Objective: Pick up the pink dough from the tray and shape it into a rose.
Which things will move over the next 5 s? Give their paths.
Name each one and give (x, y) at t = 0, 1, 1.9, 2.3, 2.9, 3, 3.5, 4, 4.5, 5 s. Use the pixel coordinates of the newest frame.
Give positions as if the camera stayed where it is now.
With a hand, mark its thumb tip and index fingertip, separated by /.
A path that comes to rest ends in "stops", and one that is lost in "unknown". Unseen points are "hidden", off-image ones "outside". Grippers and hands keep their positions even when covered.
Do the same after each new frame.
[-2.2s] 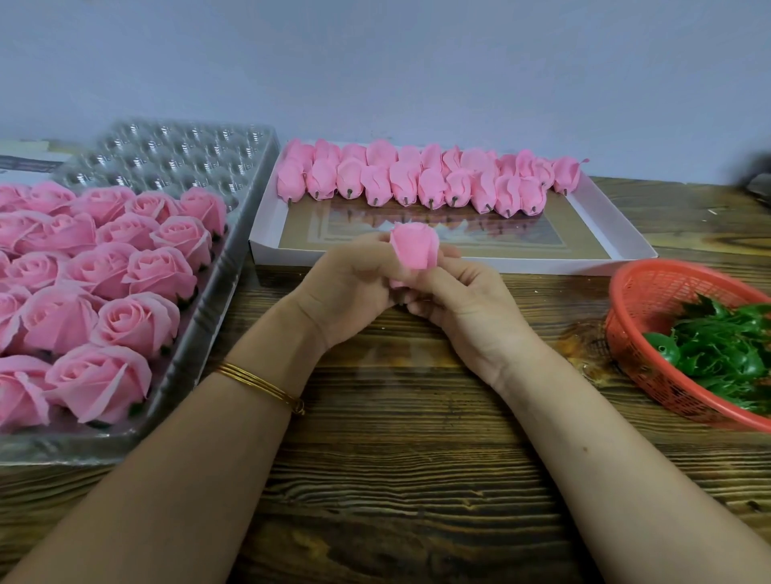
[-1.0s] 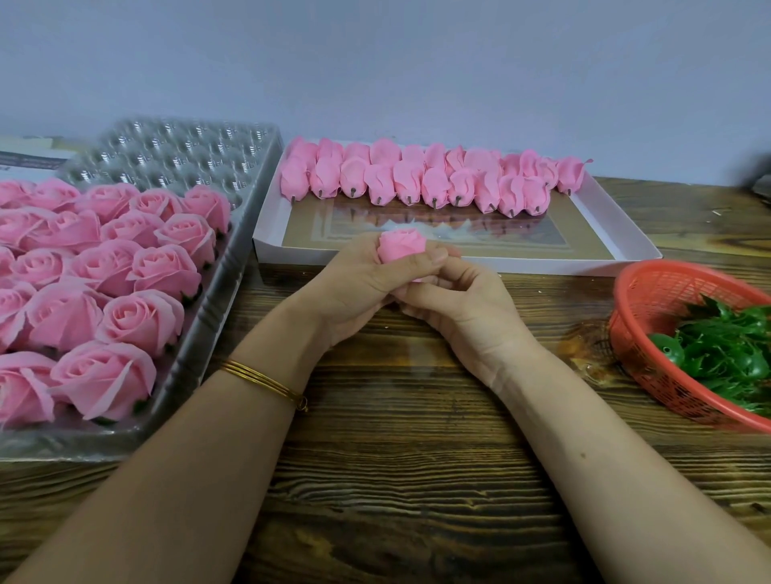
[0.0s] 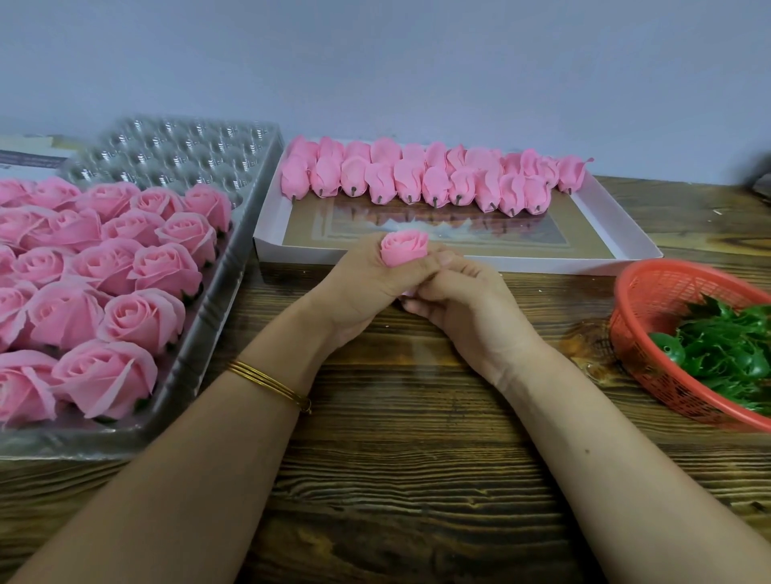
pink dough rose: (405, 249) (415, 265) (410, 252) stops
left hand: (442, 261)/(454, 262) (448, 275)/(431, 274) (457, 263)/(422, 267) (455, 256)/(430, 252) (456, 264)/(441, 262) (456, 267)/(441, 262) (459, 265)/(447, 257) (460, 268)/(453, 265) stops
right hand: (408, 293)/(395, 276) (413, 262)/(421, 255) (399, 305)/(413, 264) (396, 295)/(426, 255) (399, 306)/(406, 266) (402, 307)/(410, 272) (399, 304)/(406, 255) (404, 309)/(402, 268) stops

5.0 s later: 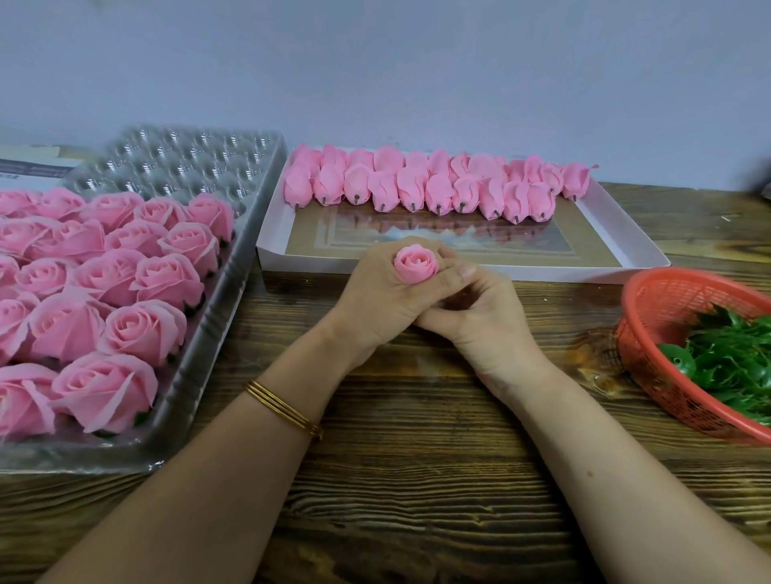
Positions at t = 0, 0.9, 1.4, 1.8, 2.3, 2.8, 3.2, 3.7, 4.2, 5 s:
left hand: (467, 277)/(459, 278) (454, 285)/(442, 285) (452, 290)/(451, 294) (445, 262)/(446, 281) (460, 284)/(445, 285) (461, 274)/(461, 290) (457, 273)/(454, 282) (461, 284)/(456, 284) (448, 284)/(440, 283) (448, 262)/(442, 267)
right hand: (405, 314)/(405, 277) (428, 266)/(398, 271) (416, 277)/(403, 284) (443, 288)/(407, 265) (404, 309)/(405, 276) (398, 316)/(405, 267) (401, 315)/(404, 267) (402, 315)/(399, 281) (414, 272)/(402, 275) (447, 249)/(422, 262)

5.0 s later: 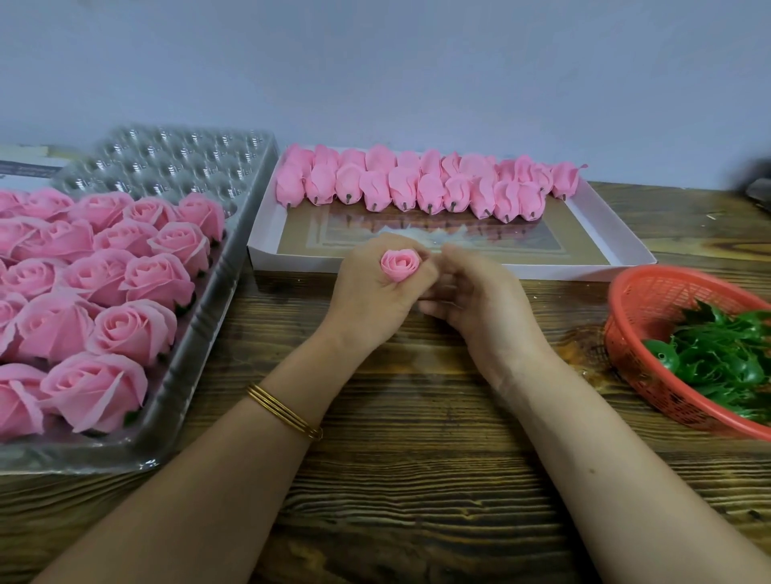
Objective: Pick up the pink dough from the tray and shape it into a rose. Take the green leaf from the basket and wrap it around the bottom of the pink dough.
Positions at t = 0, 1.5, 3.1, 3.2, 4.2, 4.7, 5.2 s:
pink dough rose: (400, 264) (386, 253) (383, 252) (383, 252) (383, 252) (383, 251) hidden
left hand: (438, 261)/(432, 265) (426, 248)/(416, 277) stops
right hand: (436, 247)/(412, 260) (651, 379)/(621, 329) (645, 361)/(630, 311) (653, 370)/(629, 323) unknown

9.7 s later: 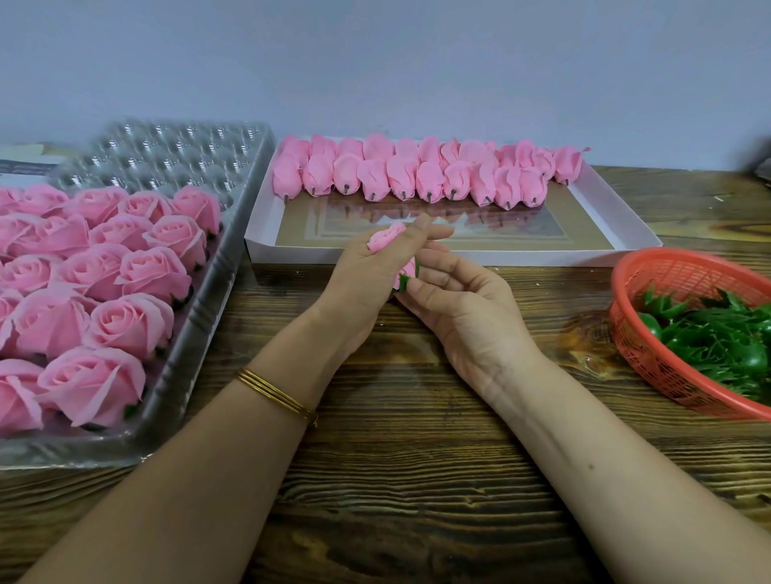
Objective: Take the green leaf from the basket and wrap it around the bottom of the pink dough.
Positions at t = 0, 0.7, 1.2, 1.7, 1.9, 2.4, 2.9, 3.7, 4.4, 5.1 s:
left hand: (428, 216)/(452, 233) (414, 207)/(447, 226) (424, 213)/(453, 226) (423, 215)/(456, 227) (429, 225)/(460, 232) (434, 227)/(463, 234) (430, 226)/(458, 240) (431, 225)/(458, 238) (436, 226)/(462, 247) (444, 243)/(455, 238)
right hand: (404, 291)/(403, 258) (413, 276)/(392, 268) (409, 289)/(397, 263) (403, 295)/(403, 264) (400, 297)/(410, 267) (398, 299)/(406, 267) (393, 295)/(399, 260) stops

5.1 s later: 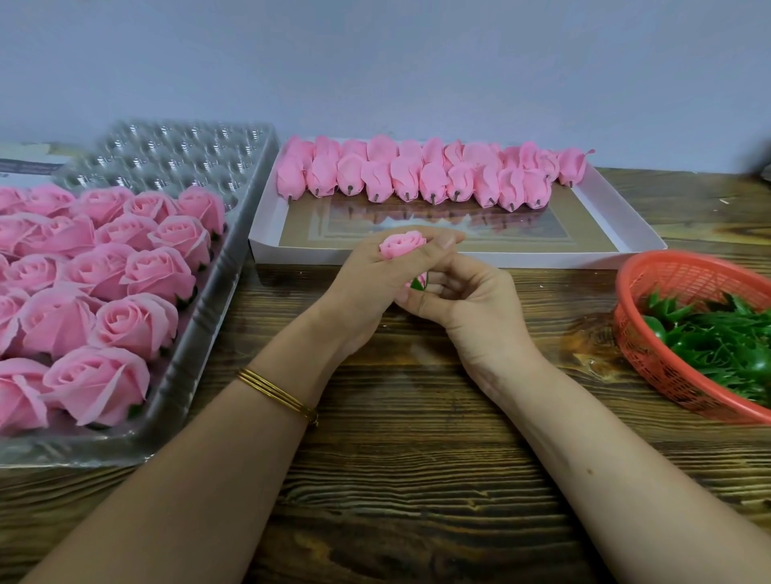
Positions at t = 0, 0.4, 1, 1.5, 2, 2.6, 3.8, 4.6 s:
pink dough rose: (402, 247) (408, 250) (414, 262) (410, 256) (411, 254) (420, 265) (411, 252) (410, 255)
left hand: (448, 245)/(459, 240) (449, 259)/(444, 242) (446, 230)/(453, 258) (459, 251)/(454, 259) (464, 261)/(447, 251) (441, 226)/(449, 257) (453, 290)/(454, 267) (456, 287)/(442, 289)
right hand: (394, 296)/(401, 259) (397, 298)/(405, 264) (398, 299)/(409, 259) (396, 299)/(407, 257) (395, 297)/(407, 258) (399, 301)/(407, 267) (398, 297)/(415, 253) (404, 300)/(409, 278)

